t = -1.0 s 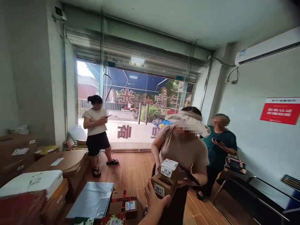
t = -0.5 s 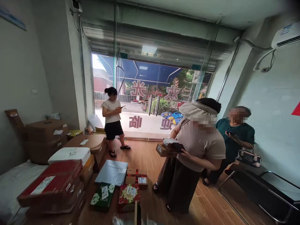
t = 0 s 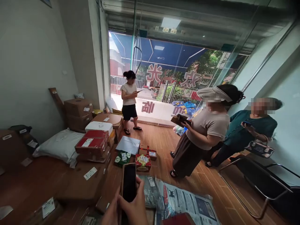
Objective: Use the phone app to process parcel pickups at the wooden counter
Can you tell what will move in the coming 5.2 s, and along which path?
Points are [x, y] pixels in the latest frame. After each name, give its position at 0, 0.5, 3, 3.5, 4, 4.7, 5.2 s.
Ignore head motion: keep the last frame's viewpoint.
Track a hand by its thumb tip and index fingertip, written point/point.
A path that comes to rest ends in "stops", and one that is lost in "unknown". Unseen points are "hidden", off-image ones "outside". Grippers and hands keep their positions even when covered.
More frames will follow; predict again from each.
smartphone in a tan case: [129, 189] [118, 206] hidden [200, 130] [206, 131] [231, 136] [239, 134]
left hand: [114, 194]/[124, 186] [104, 211]/[109, 191] unknown
right hand: [118, 196]/[133, 179] [122, 196]/[121, 189] unknown

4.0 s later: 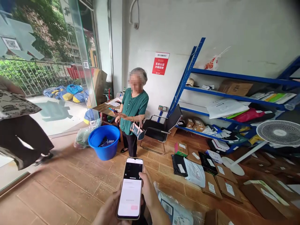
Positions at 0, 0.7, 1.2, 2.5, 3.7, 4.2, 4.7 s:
smartphone in a tan case: [131, 189] [150, 146] [151, 134] [151, 131] [148, 133] [153, 123] hidden
left hand: [122, 188]/[127, 177] [146, 144]/[144, 144] [147, 139]/[145, 133] [145, 139]/[146, 132] [144, 138]/[145, 132] [133, 123]/[141, 125] [117, 132]/[108, 128]

